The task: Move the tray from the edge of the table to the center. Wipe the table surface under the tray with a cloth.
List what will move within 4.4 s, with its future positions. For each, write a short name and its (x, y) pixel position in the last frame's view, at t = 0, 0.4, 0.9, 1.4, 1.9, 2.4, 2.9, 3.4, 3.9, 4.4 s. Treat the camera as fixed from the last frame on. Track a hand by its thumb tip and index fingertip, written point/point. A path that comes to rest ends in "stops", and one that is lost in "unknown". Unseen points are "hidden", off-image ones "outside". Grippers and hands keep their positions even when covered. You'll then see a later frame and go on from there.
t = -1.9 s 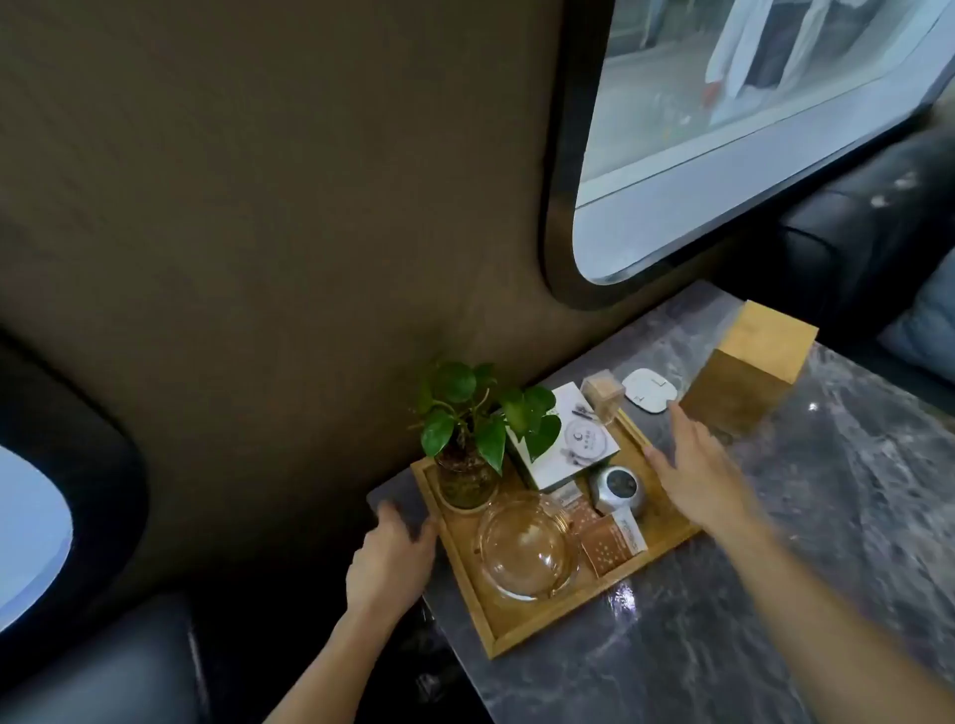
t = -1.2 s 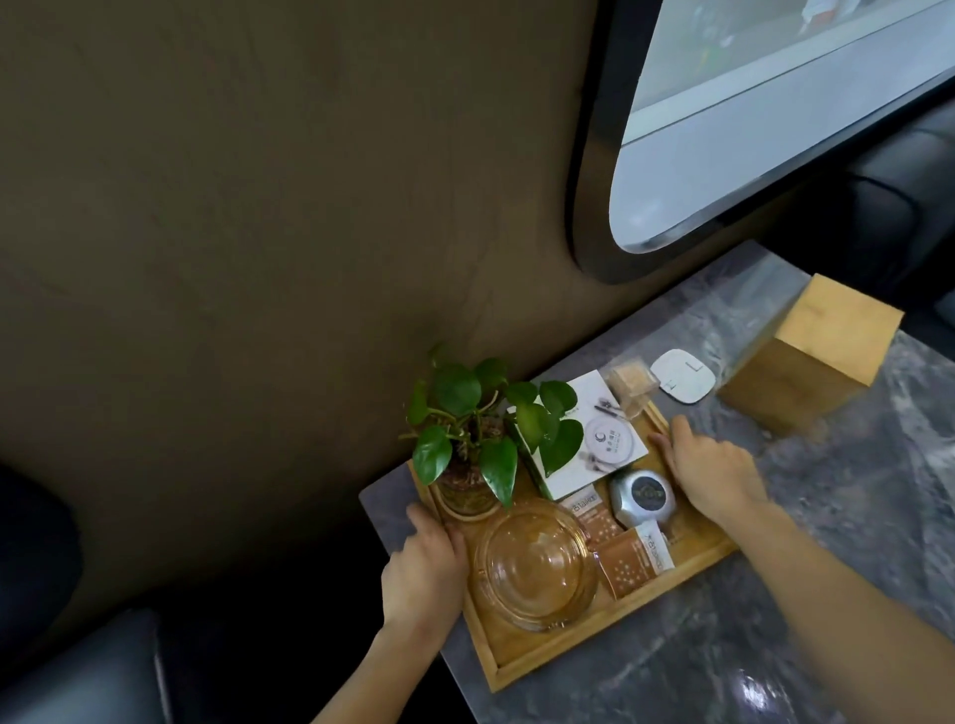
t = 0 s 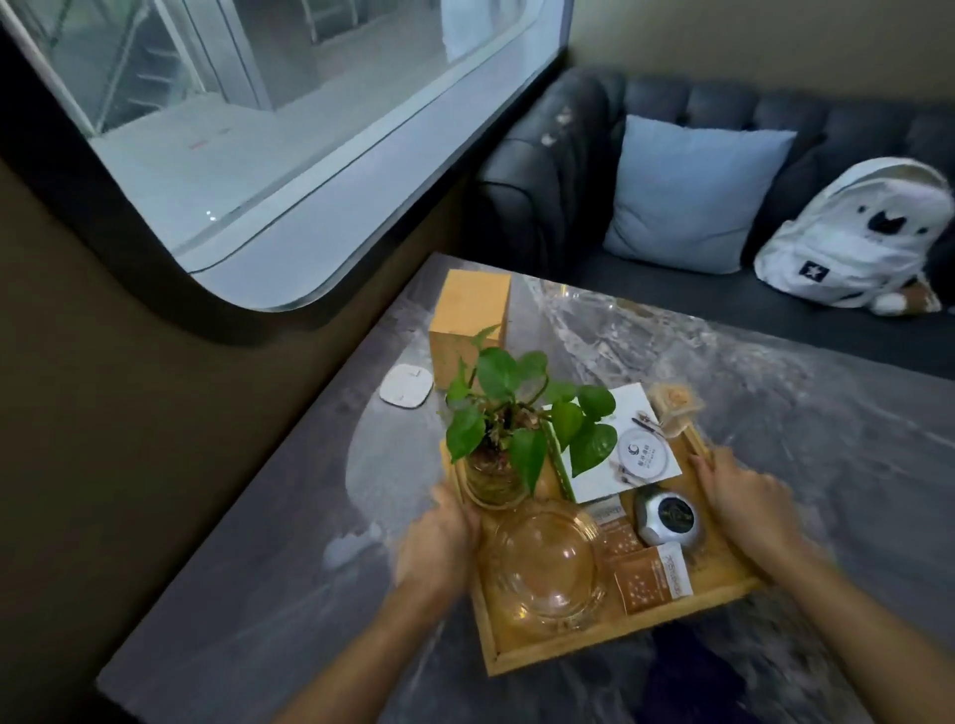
wooden tray with plant and small items: (589, 531) (657, 511) (658, 514) (660, 492) stops
purple cloth: (689, 684) (689, 684) (689, 684) (689, 684) (660, 705) (538, 623) (447, 501) (468, 474) (316, 575) (238, 708)
left hand: (459, 504)/(440, 493) (549, 460)/(530, 457) (557, 455)/(537, 457) (546, 560)/(511, 506) (553, 660)/(507, 564) (365, 614)/(354, 605) (219, 602)/(167, 578) (212, 604)/(183, 565) (171, 622)/(190, 565) (195, 599)/(206, 565)
right hand: (695, 455)/(712, 465) (776, 475)/(794, 495) (779, 484)/(794, 498) (750, 569)/(775, 548) outside/(675, 648) (512, 682)/(506, 580) (400, 554)/(401, 479) (437, 470)/(451, 435) (269, 578)/(263, 549) outside

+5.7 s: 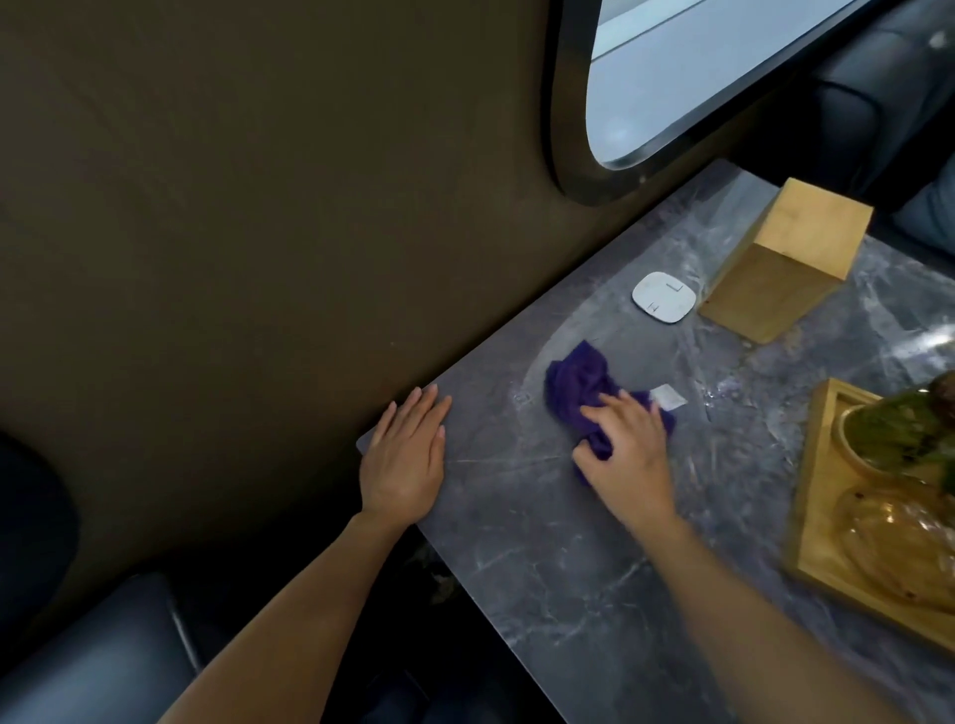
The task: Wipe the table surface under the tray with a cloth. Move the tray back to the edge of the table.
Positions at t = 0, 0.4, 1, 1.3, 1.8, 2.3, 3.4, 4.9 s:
wooden tray with plant and small items: (892, 515) (892, 515) (892, 515) (892, 515) (892, 515) (892, 515) (897, 558) (567, 506)
purple cloth: (597, 403) (459, 520) (482, 672) (726, 630) (859, 723) (847, 688) stops
left hand: (442, 423)/(441, 391) (434, 410)/(434, 383) (481, 441)/(461, 394) (623, 520)/(615, 457) (765, 610)/(754, 535) (836, 498)/(799, 469) (821, 457)/(791, 440) (464, 558)/(445, 570)
right hand: (579, 442)/(580, 416) (455, 578)/(440, 554) (498, 685)/(456, 635) (769, 667)/(722, 610) outside outside outside (642, 386)/(661, 389)

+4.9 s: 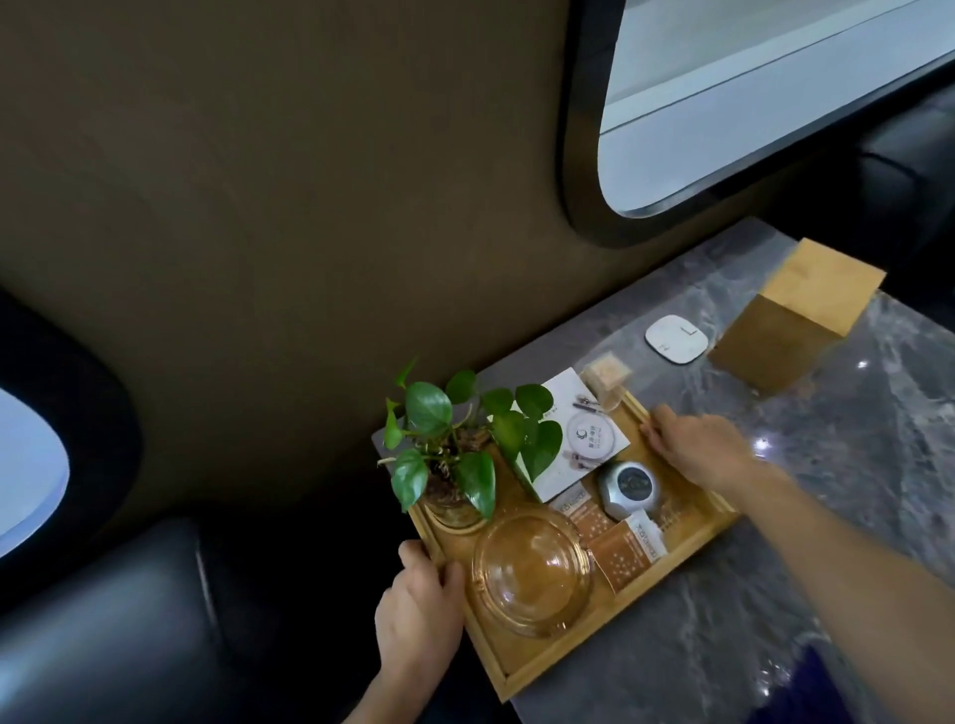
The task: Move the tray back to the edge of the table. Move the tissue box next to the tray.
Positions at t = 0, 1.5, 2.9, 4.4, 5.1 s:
wooden tray with plant and small items: (557, 522) (515, 451) (509, 436) stops
wooden tissue box: (798, 315) (798, 315) (798, 315) (760, 363) (747, 371)
left hand: (450, 550)/(431, 557) (483, 575)/(413, 487) (806, 272)/(757, 250) (693, 280)/(708, 355) (710, 333)/(703, 344)
right hand: (641, 418)/(661, 423) (648, 472)/(629, 421) (858, 311)/(918, 301) (694, 360)/(739, 312) (820, 347)/(817, 338)

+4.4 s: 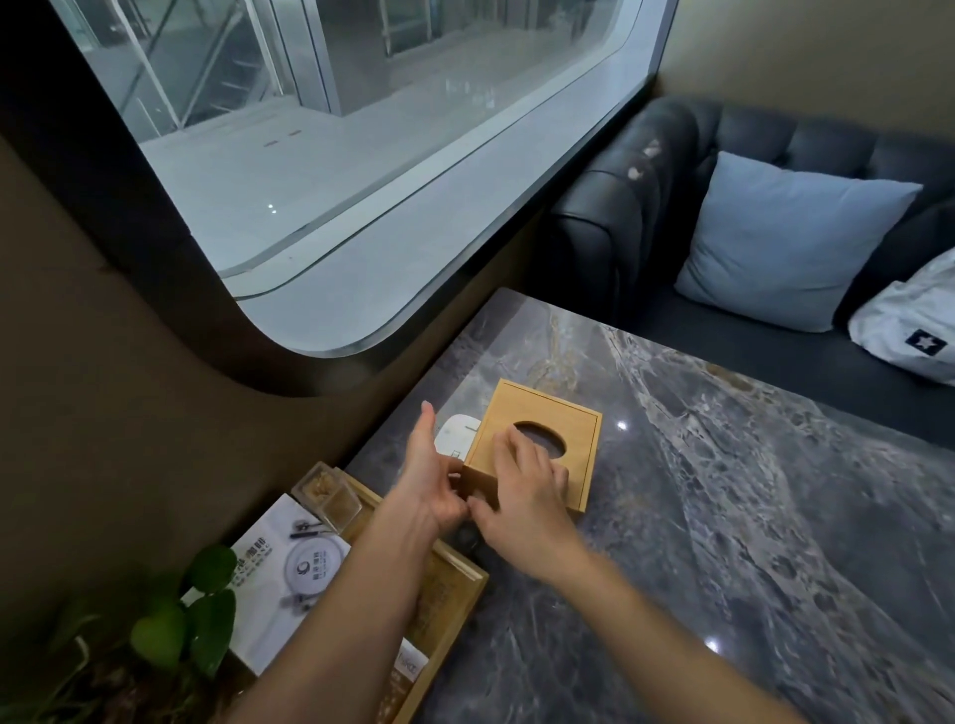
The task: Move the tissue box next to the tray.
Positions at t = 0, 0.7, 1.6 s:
wooden tissue box: (534, 452) (531, 458) (446, 459)
left hand: (440, 399)/(490, 457) (477, 444)/(480, 451) (450, 453)/(419, 429)
right hand: (466, 487)/(492, 418) (574, 421)/(572, 408) (537, 420)/(528, 422)

